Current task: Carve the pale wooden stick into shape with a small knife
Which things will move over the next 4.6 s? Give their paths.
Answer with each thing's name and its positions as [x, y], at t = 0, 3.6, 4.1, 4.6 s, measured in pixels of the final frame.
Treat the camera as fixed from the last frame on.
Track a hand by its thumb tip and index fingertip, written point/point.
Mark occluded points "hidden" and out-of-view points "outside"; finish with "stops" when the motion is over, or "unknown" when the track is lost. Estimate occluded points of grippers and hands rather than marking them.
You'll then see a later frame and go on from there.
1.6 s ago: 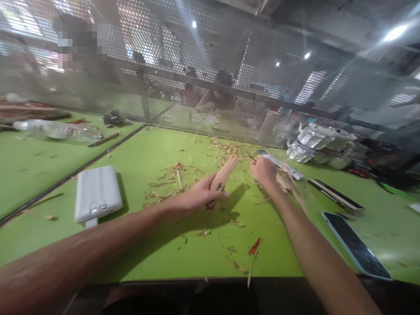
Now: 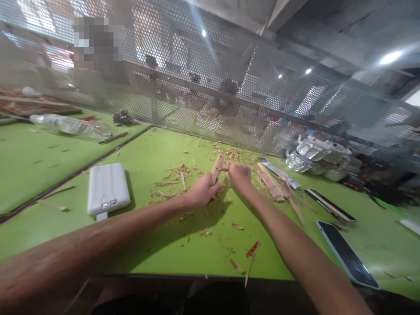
pale wooden stick: [216, 171] [235, 181] [217, 170] [229, 171]
left hand: [225, 185]/[218, 185] [236, 197]/[229, 192] [226, 177]/[219, 180] [232, 181]/[225, 183]
right hand: [228, 164]/[232, 171] [247, 165]/[247, 168] [235, 170]/[233, 173] [239, 159]/[238, 162]

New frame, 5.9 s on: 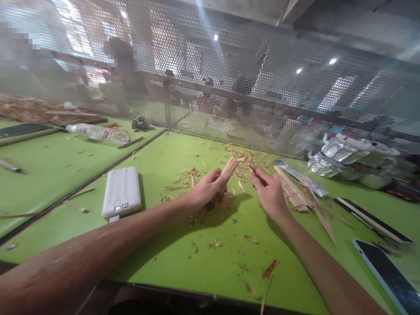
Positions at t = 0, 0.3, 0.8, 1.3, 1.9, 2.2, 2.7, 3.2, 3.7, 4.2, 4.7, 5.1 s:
pale wooden stick: [225, 175] [226, 175] [227, 178] [234, 184] [226, 178] [226, 177] [226, 177] [226, 174] [225, 175] [225, 177] [250, 193] [230, 183]
small carving knife: [251, 167] [239, 174] [236, 178] [265, 172] [233, 182] [234, 180] [262, 169] [233, 175] [232, 176] [234, 176] [240, 173] [245, 171]
left hand: [231, 174]/[226, 182] [229, 175]/[226, 181] [234, 176]/[227, 188] [238, 184]/[231, 192] [229, 188]/[228, 187] [226, 190]/[225, 188] [228, 190]/[229, 187] [229, 187]/[231, 188] [229, 187]/[227, 186] [231, 193]/[227, 188] [246, 211]/[245, 204] [239, 194]/[236, 189]
right hand: [251, 174]/[246, 166] [242, 179]/[236, 173] [239, 182]/[234, 178] [264, 172]/[262, 171] [237, 185]/[231, 183] [236, 184]/[232, 181] [263, 168]/[258, 172] [236, 179]/[231, 177] [236, 179]/[230, 176] [237, 177]/[231, 174] unknown

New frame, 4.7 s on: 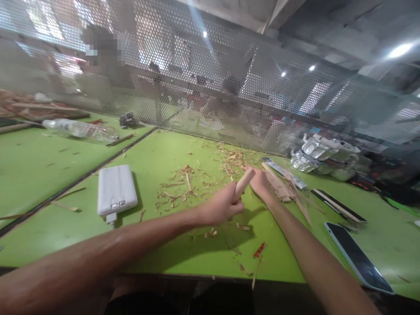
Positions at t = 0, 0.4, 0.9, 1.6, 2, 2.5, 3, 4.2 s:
pale wooden stick: [241, 186] [223, 177] [221, 175] [231, 180] [219, 173] [218, 174] [218, 176] [222, 174]
small carving knife: [232, 169] [237, 167] [231, 170] [256, 167] [230, 171] [224, 174] [226, 172] [233, 170]
left hand: [238, 202]/[237, 196] [231, 187]/[228, 183] [230, 188]/[224, 185] [232, 195]/[229, 190] [227, 185]/[221, 187] [227, 186]/[219, 186] [227, 187]/[218, 188] [228, 187]/[223, 188]

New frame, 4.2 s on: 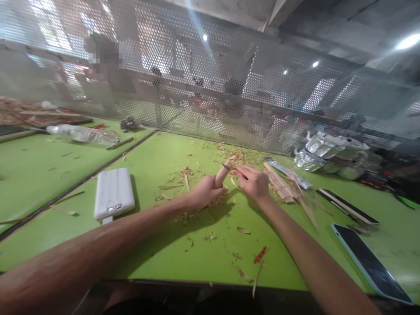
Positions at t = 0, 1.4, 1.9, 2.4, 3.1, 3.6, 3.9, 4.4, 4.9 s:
pale wooden stick: [221, 176] [219, 175] [219, 177] [217, 173] [213, 172] [216, 172] [217, 176] [222, 182] [215, 172]
small carving knife: [232, 171] [231, 173] [236, 170] [246, 164] [239, 168] [224, 175] [229, 172] [244, 165] [235, 167]
left hand: [228, 189]/[222, 191] [228, 189]/[221, 188] [228, 193]/[219, 190] [222, 187]/[217, 184] [222, 185]/[216, 182] [221, 186]/[217, 185] [219, 191]/[217, 190] [227, 196]/[223, 193] [225, 184]/[218, 182]
right hand: [235, 170]/[233, 170] [230, 175]/[226, 175] [236, 171]/[233, 171] [243, 164]/[240, 168] [237, 169]/[233, 171] [224, 177]/[221, 175] [231, 171]/[227, 170] [247, 166]/[246, 168] [232, 170]/[227, 168]

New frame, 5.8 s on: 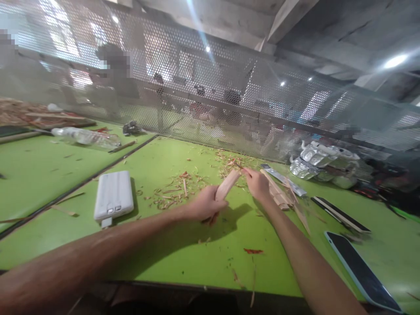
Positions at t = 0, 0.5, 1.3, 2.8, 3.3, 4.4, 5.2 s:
pale wooden stick: [224, 187] [209, 177] [220, 190] [211, 179] [214, 179] [213, 178] [215, 182]
small carving knife: [242, 170] [228, 172] [240, 168] [240, 171] [217, 185] [219, 182] [241, 172]
left hand: [227, 204]/[223, 199] [225, 183]/[210, 192] [226, 206]/[216, 203] [218, 194]/[210, 191] [220, 197]/[208, 196] [220, 195]/[213, 196] [222, 199]/[216, 197]
right hand: [244, 172]/[241, 170] [231, 174]/[226, 171] [239, 170]/[236, 169] [241, 170]/[236, 170] [220, 186]/[214, 185] [221, 185]/[217, 185] [242, 170]/[237, 172]

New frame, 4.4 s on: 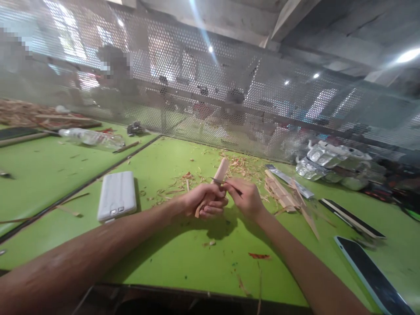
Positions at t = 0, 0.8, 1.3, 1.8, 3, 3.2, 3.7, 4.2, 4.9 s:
pale wooden stick: [217, 179] [219, 183] [217, 180] [218, 183] [216, 185] [215, 184] [220, 190] [216, 181] [218, 181]
small carving knife: [222, 183] [245, 172] [223, 184] hidden [226, 182] [224, 185] [236, 173] [231, 178] [226, 183]
left hand: [224, 197]/[216, 197] [226, 201]/[219, 199] [227, 197]/[216, 198] [230, 201]/[218, 203] [231, 193]/[222, 196] [230, 191]/[222, 197] [233, 200]/[223, 204] [230, 193]/[219, 195] [235, 199]/[220, 202]
right hand: [225, 186]/[220, 186] [246, 171]/[242, 173] [227, 185]/[221, 185] unknown

